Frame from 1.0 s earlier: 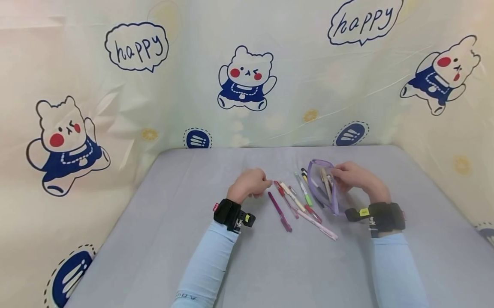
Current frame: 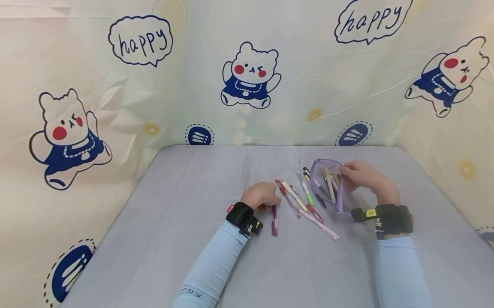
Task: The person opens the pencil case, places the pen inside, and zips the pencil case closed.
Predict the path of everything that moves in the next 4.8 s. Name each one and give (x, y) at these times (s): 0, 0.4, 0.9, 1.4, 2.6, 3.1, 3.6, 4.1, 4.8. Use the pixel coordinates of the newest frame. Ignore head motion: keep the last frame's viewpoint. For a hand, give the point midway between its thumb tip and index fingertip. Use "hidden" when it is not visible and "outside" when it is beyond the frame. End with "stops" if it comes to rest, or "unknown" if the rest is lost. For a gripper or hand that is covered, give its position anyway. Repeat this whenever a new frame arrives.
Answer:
purple pen: (274, 216) (274, 213) (286, 194) (301, 187) (318, 178) (326, 184) hidden hidden hidden
left hand: (266, 205) (268, 201) (281, 183) (292, 177) (306, 171) (316, 180) (320, 180) (307, 171) (282, 187)
right hand: (334, 175) (334, 175) (334, 176) (334, 177) (332, 174) (328, 176) (321, 178) (327, 176) (328, 176)

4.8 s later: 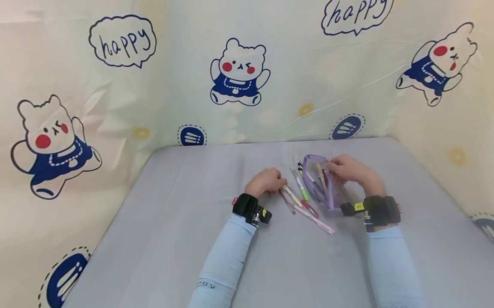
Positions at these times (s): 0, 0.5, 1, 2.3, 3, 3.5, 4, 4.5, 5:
slim pink pen with red cap: (285, 198) (280, 201) (272, 202) (262, 189) (279, 185) (275, 184) (274, 186) (273, 187) (287, 183)
left hand: (276, 184) (283, 208) (280, 204) (265, 188) (285, 192) (285, 191) (285, 192) (284, 191) (292, 187)
right hand: (321, 171) (322, 172) (314, 176) (316, 175) (298, 183) (301, 181) (301, 188) (304, 189) (308, 184)

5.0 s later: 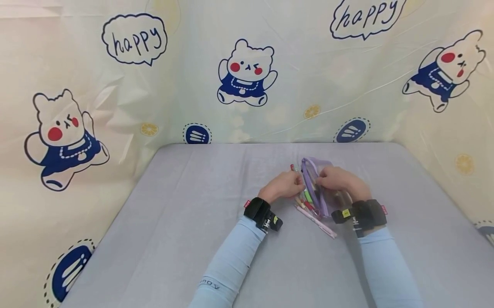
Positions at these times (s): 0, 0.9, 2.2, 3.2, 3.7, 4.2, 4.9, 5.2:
pale pink patterned pen: (316, 222) (316, 222) (318, 222) (296, 224) (300, 191) (312, 180) (321, 178) hidden
left hand: (296, 188) (312, 184) (304, 214) (294, 220) (297, 191) (302, 170) (313, 169) (316, 171)
right hand: (313, 186) (314, 183) (320, 182) (321, 181) (322, 182) (323, 181) stops

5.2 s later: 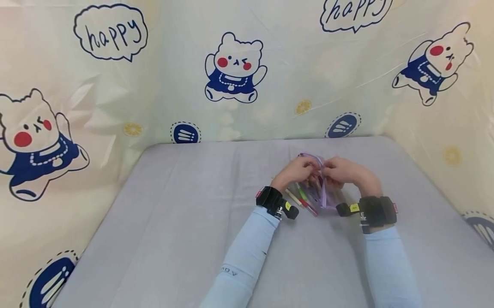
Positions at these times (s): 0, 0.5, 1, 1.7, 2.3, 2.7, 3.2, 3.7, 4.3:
cream pen: (293, 197) (293, 197) (293, 197) (285, 198) (281, 199) (284, 195) (297, 183) (319, 183) (329, 177)
left hand: (309, 169) (288, 170) (270, 179) (272, 183) (271, 183) (270, 179) (281, 164) (300, 162) (309, 167)

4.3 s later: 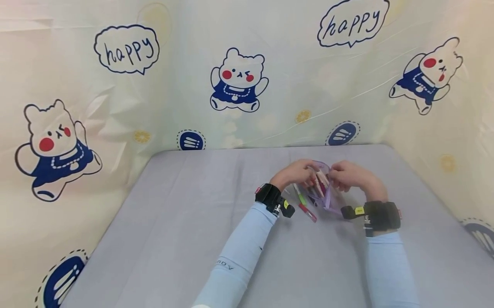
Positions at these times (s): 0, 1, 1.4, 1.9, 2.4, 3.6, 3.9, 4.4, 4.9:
clear pen with red grip: (304, 209) (304, 209) (296, 211) (296, 206) (305, 182) hidden hidden hidden hidden
left hand: (309, 172) (278, 195) (281, 198) (285, 191) (292, 170) (294, 170) (288, 180) (287, 187) (289, 187)

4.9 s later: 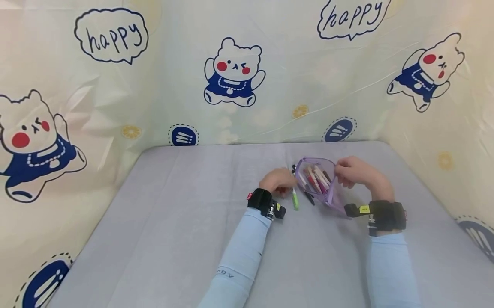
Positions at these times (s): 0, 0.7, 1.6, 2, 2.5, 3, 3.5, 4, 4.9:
white pen with green grip: (294, 195) (294, 179) (314, 176) (320, 183) hidden hidden hidden hidden hidden
yellow and black pen: (304, 189) (304, 189) (304, 189) (304, 189) (304, 189) (304, 189) (305, 186) (303, 191) (294, 180)
left hand: (285, 186) (284, 176) (305, 174) (311, 174) (283, 173) (281, 182) (290, 183) (293, 187) (286, 178)
right hand: (328, 174) (329, 174) (329, 174) (331, 174) (334, 169) (339, 169) stops

